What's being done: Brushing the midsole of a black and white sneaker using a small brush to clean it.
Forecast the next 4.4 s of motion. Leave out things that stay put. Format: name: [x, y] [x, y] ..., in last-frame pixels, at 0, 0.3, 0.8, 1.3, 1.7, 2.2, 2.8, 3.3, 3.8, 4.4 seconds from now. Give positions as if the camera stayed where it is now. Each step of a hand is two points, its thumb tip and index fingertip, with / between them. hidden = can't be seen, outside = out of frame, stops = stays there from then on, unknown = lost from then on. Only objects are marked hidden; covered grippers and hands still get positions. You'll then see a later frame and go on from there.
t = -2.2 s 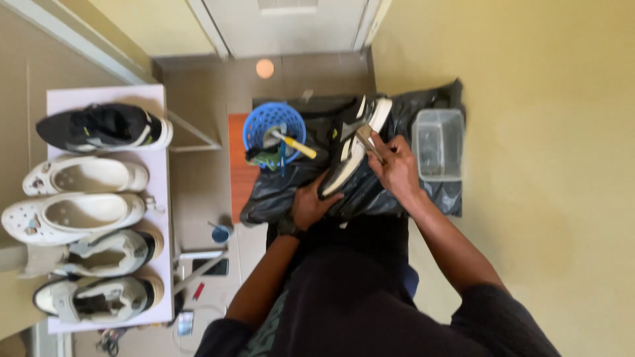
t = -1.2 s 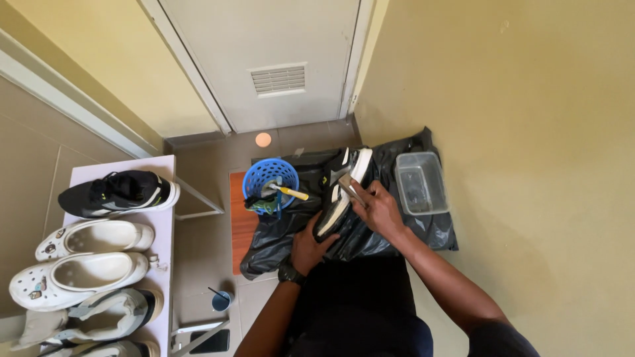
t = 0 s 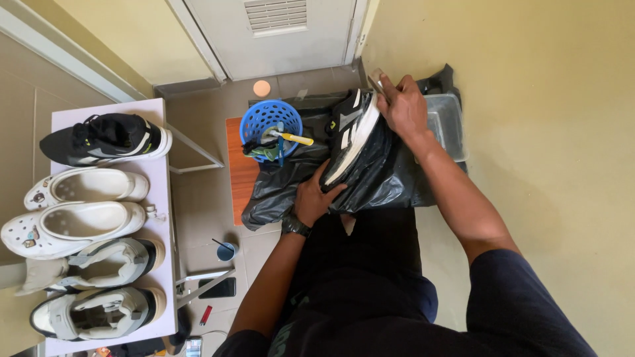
small wooden scrub brush: [380, 86] [369, 115] [333, 175] [342, 168] [373, 122] [375, 103] [345, 160] [345, 169] [357, 151] [344, 170]
right hand: [380, 97]/[382, 77] [370, 131]/[371, 110] [341, 192]/[339, 173] [348, 184]/[348, 169] [375, 133]/[376, 114] [375, 113]/[377, 94] [352, 177]/[351, 159] [349, 184]/[348, 168] [361, 166]/[361, 147] [349, 185]/[349, 166]

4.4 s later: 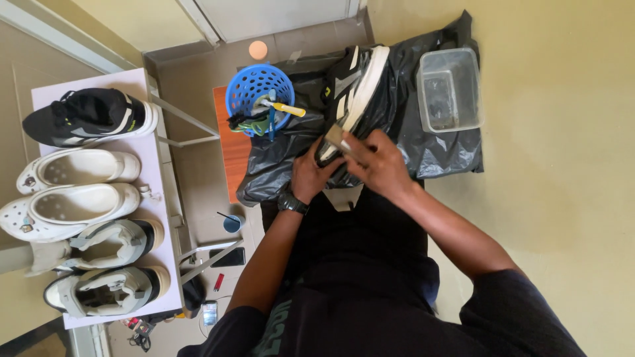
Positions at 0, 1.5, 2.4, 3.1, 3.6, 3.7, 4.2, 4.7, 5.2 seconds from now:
black and white sneaker: [352, 97] [349, 99] [349, 100] [352, 91] [355, 91] [359, 90] [374, 94] [360, 118] [357, 123]
small wooden scrub brush: [342, 142] [373, 102] [373, 94] [363, 115] [387, 65] [404, 63] [448, 83] [432, 90] [431, 90]
left hand: [342, 160]/[324, 135] [345, 157]/[324, 131] [345, 158]/[324, 124] [356, 147]/[331, 103] [351, 140]/[340, 101] [349, 141]/[339, 100] [344, 156]/[334, 115] [328, 154]/[343, 142] [335, 163]/[345, 149]
right hand: [348, 158]/[347, 137] [376, 116]/[379, 94] [374, 108]/[378, 84] [363, 130]/[368, 105] [386, 80]/[398, 54] [399, 79]/[422, 51] [441, 100]/[459, 80] [426, 103]/[435, 89] [426, 103]/[435, 88]

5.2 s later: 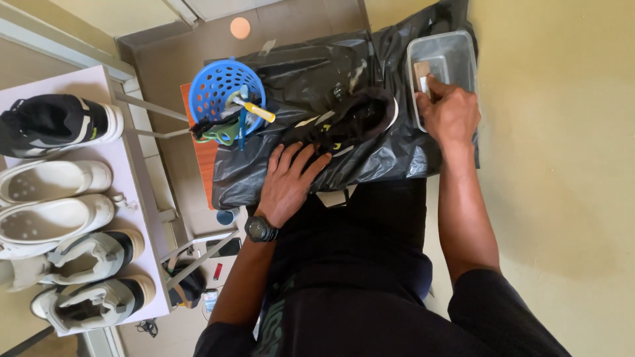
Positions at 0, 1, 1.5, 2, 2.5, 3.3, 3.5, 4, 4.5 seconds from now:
black and white sneaker: [340, 126] [322, 138] [368, 118] [359, 115] [313, 120] [297, 109] [305, 111] [330, 126] [353, 134]
small wooden scrub brush: [425, 81] [424, 80] [426, 81] [425, 82] [427, 83] [426, 82] [429, 80] [399, 112] [389, 132]
left hand: [318, 169]/[327, 156] [373, 126]/[372, 117] [369, 142]/[366, 129] [344, 144]/[351, 106] [281, 133]/[293, 123] [323, 188]/[231, 86] [330, 154]/[265, 85] [354, 159]/[290, 94] [373, 159]/[336, 107]
right hand: [420, 96]/[429, 78] [421, 97]/[430, 81] [421, 90]/[431, 78] [424, 95]/[431, 77] [428, 95]/[435, 79] [420, 97]/[430, 74] [425, 94]/[437, 69] [401, 126]/[411, 87] [372, 154]/[385, 113]

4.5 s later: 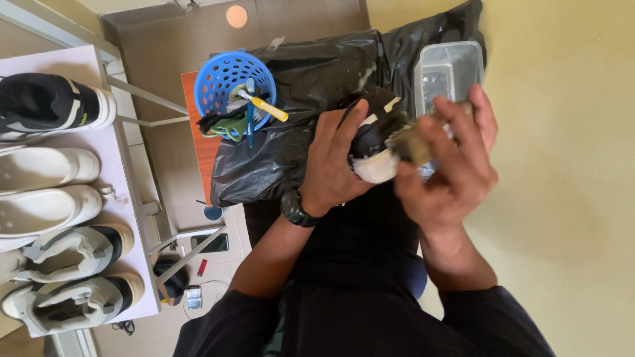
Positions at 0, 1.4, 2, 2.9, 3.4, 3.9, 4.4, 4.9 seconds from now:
black and white sneaker: [375, 137] [379, 142] [372, 136] [372, 142] [367, 141] [356, 137] [349, 136] [349, 126]
small wooden scrub brush: [425, 139] [429, 149] [411, 162] [427, 147] [426, 148] [401, 166] [409, 144] [384, 174]
left hand: [391, 163]/[362, 108] [395, 177]/[356, 112] [387, 171]/[357, 122] [378, 170]/[344, 113] [378, 175]/[338, 112] [366, 180]/[328, 103] [360, 177]/[307, 97] [351, 162]/[319, 100]
right hand: [406, 160]/[420, 119] [410, 175]/[425, 126] [375, 175]/[382, 157] [423, 170]/[430, 120] [419, 172]/[429, 121] [362, 189]/[377, 154] [414, 158]/[423, 120] [330, 212]/[348, 168]

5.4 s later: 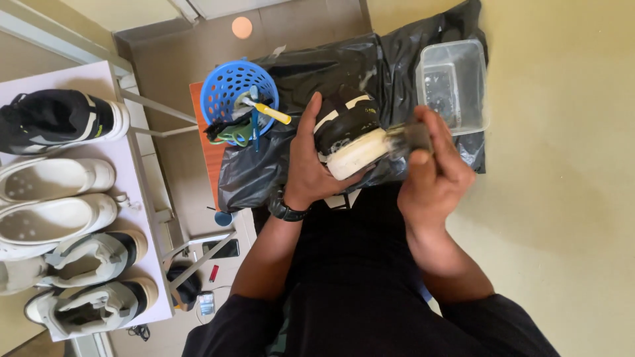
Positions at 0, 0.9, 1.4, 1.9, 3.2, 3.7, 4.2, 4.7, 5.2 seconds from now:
black and white sneaker: [350, 132] [366, 121] [356, 126] [371, 122] [364, 124] [369, 123] [377, 109] [368, 128] [367, 131]
small wooden scrub brush: [412, 138] [383, 167] [420, 126] [368, 171] [416, 136] [425, 114] [410, 133] [415, 117] [417, 117]
left hand: [368, 164]/[313, 97] [353, 157]/[338, 95] [374, 161]/[319, 87] [359, 142]/[344, 95] [375, 158]/[343, 90] [378, 155]/[341, 82] [376, 174]/[359, 92] [374, 161]/[336, 91] [375, 161]/[336, 92]
right hand: [418, 153]/[426, 116] [338, 210]/[335, 176] [436, 135]/[435, 107] [315, 204]/[308, 184] [401, 156]/[419, 119] [424, 119]/[436, 92] [363, 144]/[374, 121] [422, 121]/[426, 101] [416, 122]/[431, 95]

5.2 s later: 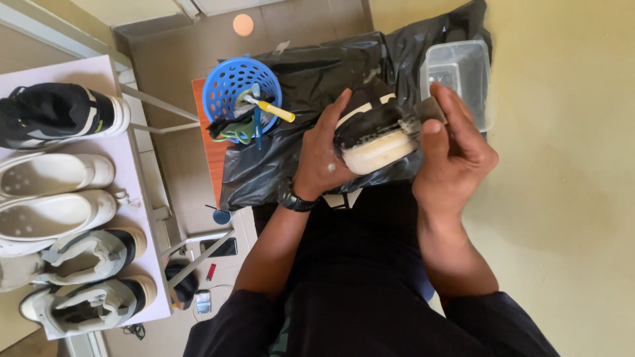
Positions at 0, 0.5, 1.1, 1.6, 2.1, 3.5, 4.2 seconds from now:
black and white sneaker: [372, 129] [394, 117] [388, 130] [396, 112] [380, 130] [375, 125] [381, 127]
small wooden scrub brush: [425, 115] [385, 149] [438, 107] [388, 139] [423, 109] [434, 111] [430, 123]
left hand: [379, 159]/[342, 88] [371, 144]/[370, 119] [388, 156]/[371, 112] [377, 158]/[370, 121] [383, 156]/[361, 97] [383, 157]/[355, 93] [384, 158]/[365, 106]
right hand: [424, 119]/[439, 93] [337, 169]/[333, 151] [445, 112]/[458, 89] [346, 172]/[341, 143] [432, 115]/[430, 95] [436, 119]/[445, 93] [424, 133]/[421, 122]

